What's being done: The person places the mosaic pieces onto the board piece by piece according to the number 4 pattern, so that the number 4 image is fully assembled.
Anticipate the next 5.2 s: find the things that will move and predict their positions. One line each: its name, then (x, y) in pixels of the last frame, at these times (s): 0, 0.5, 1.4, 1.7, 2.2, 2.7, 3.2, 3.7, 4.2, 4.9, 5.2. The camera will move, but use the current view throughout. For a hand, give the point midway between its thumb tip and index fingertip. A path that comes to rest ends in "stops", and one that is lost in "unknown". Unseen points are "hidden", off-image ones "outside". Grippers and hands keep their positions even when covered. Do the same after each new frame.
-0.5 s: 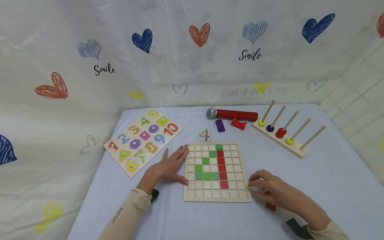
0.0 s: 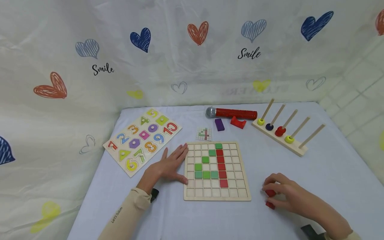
red square mosaic tile: (271, 193) (269, 192) (252, 188) (244, 187) (227, 191) stops
right hand: (270, 199) (272, 199) (256, 194) (247, 192) (230, 196) (229, 198) (230, 198) (232, 200) (244, 199) (268, 208) (272, 210)

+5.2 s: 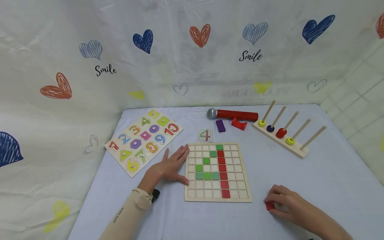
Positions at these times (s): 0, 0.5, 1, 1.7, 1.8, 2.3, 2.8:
red square mosaic tile: (271, 206) (268, 205) (259, 195) (240, 182) (238, 181) (232, 177) (231, 176)
right hand: (272, 211) (269, 210) (262, 199) (244, 187) (242, 186) (237, 181) (236, 180)

